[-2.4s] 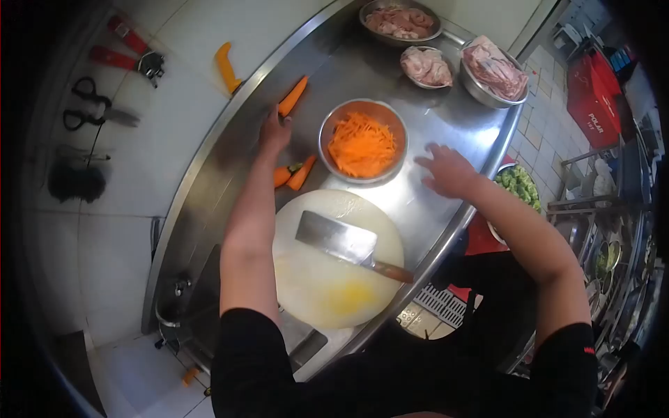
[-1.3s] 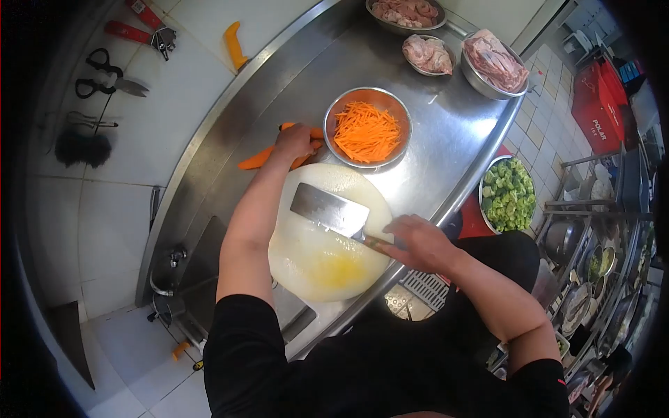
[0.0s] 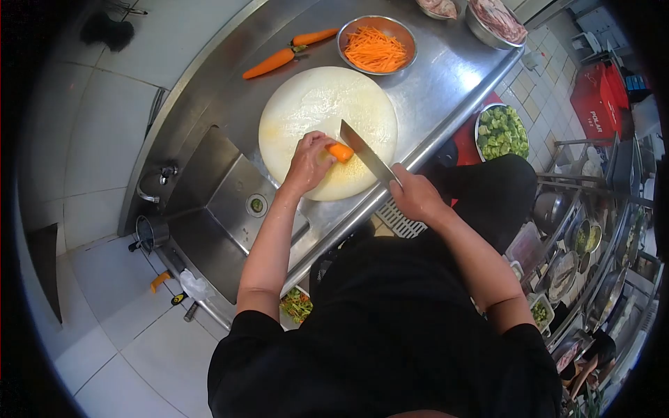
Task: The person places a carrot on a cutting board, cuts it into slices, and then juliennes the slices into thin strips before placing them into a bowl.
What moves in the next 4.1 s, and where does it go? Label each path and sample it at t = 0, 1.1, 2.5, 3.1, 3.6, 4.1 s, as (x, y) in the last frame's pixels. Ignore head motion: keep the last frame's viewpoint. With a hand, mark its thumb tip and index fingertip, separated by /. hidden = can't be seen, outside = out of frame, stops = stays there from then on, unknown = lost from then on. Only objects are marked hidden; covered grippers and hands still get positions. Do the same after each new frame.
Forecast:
cleaver with wooden handle: (369, 157) (336, 147) (297, 154) (234, 205) (165, 303) (235, 178)
left hand: (332, 159)/(333, 142) (286, 160)/(253, 139) (294, 176)/(311, 187) (230, 214)/(235, 205) (154, 312)/(156, 302) (242, 185)/(254, 180)
right hand: (395, 184)/(397, 173) (361, 156)/(352, 168) (347, 199)/(349, 177) (313, 163)/(313, 161) (272, 217)/(277, 202) (290, 214)/(276, 190)

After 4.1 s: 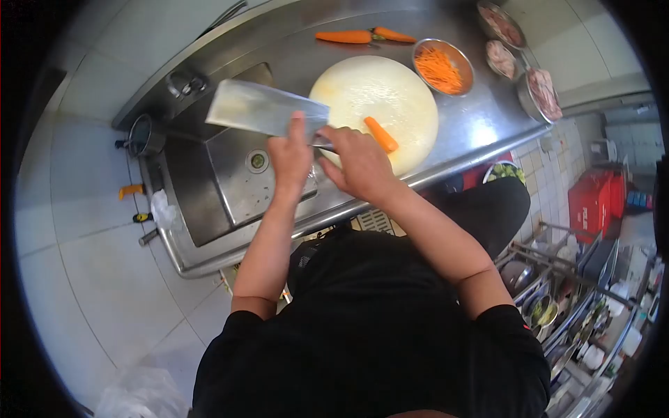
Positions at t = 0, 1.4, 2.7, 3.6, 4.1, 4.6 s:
cleaver with wooden handle: (274, 113) (398, 151) (403, 157) (447, 151) (439, 164) (428, 165)
short trimmed carrot: (382, 135) (388, 139) (395, 138) (399, 141) (408, 142) (408, 142)
left hand: (299, 113)/(305, 118) (379, 150)/(382, 131) (381, 154)/(380, 135) (389, 130)/(398, 123) (395, 131)/(399, 130) (398, 146)/(400, 141)
right hand: (329, 163)/(330, 133) (417, 192)/(418, 184) (424, 204)/(425, 194) (451, 184)/(455, 183) (444, 193)/(446, 194) (434, 195)/(435, 196)

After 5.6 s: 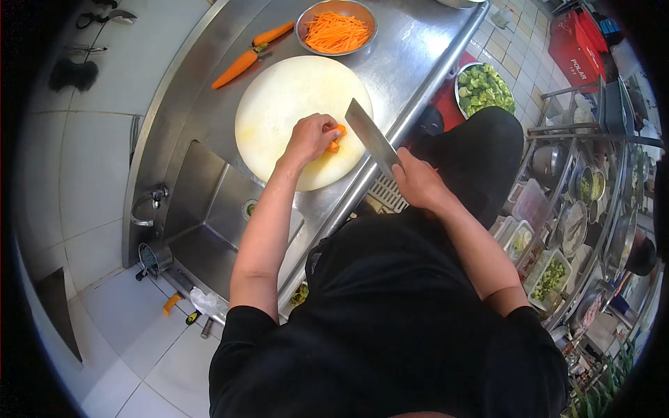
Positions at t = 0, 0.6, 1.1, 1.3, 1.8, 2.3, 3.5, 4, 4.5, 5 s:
cleaver with wooden handle: (375, 141) (346, 149) (342, 149) (343, 148) (343, 147) (341, 148) (340, 151) (334, 147) stops
short trimmed carrot: (333, 142) (321, 143) (318, 144) (316, 143) (316, 145) (314, 146) (317, 145) (330, 137) stops
left hand: (339, 134)/(334, 129) (326, 151)/(317, 140) (327, 152)/(318, 140) (327, 152)/(319, 140) (328, 152)/(318, 138) (327, 153)/(318, 139) (324, 153)/(317, 139) (319, 153)/(314, 139) stops
right hand: (399, 166)/(404, 163) (386, 179)/(387, 171) (388, 183)/(385, 173) (387, 181)/(385, 171) (385, 180)/(384, 171) (380, 178)/(379, 171) (380, 186)/(378, 172) (369, 179)/(368, 170) (368, 176)/(365, 164) (370, 179)/(367, 164)

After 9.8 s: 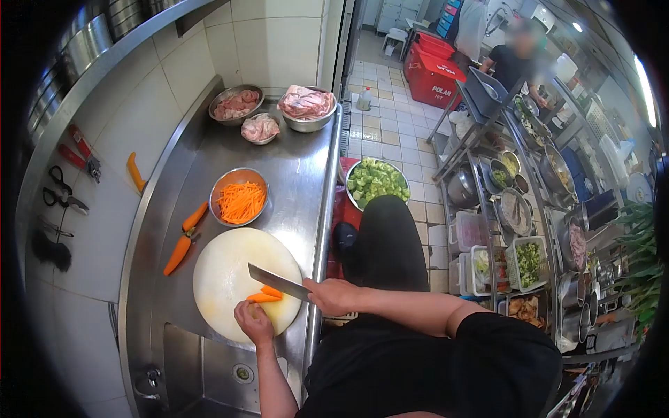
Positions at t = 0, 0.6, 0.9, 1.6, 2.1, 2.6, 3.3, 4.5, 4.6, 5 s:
cleaver with wooden handle: (282, 285) (285, 288) (285, 286) (282, 299) (282, 298) (280, 297) (281, 297) (275, 299) stops
right hand: (313, 297)/(313, 289) (315, 299)/(314, 289) (317, 297)/(317, 288) (321, 306)/(319, 301) (324, 306)/(319, 301) (318, 304)/(316, 298) (318, 304)/(314, 298) (315, 306)/(310, 299) stops

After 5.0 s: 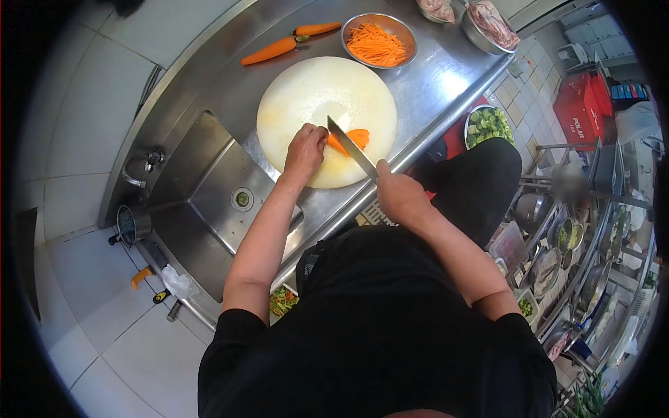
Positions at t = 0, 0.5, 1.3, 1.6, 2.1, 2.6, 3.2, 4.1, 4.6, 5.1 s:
cleaver with wooden handle: (354, 150) (350, 153) (348, 152) (350, 148) (346, 152) (347, 150) (345, 150) (354, 99) stops
short trimmed carrot: (346, 141) (346, 142) (347, 142) (347, 140) (347, 141) (347, 142) (347, 141) (358, 142) (358, 147) (358, 148)
left hand: (326, 139)/(327, 134) (325, 141)/(327, 135) (326, 142)/(326, 136) (324, 141)/(323, 136) (322, 142)/(323, 136) (321, 143)/(322, 139) (321, 145)/(322, 139) (368, 156)/(356, 122) (367, 154)/(357, 128) (364, 156)/(354, 133)
right hand: (388, 186)/(388, 176) (383, 186)/(382, 177) (380, 180)/(380, 172) (384, 178)/(384, 170) (380, 179)/(379, 172) (385, 180)/(382, 169) (383, 178)/(381, 169) (382, 120)/(378, 111) (369, 146)/(365, 133) (367, 148)/(359, 135)

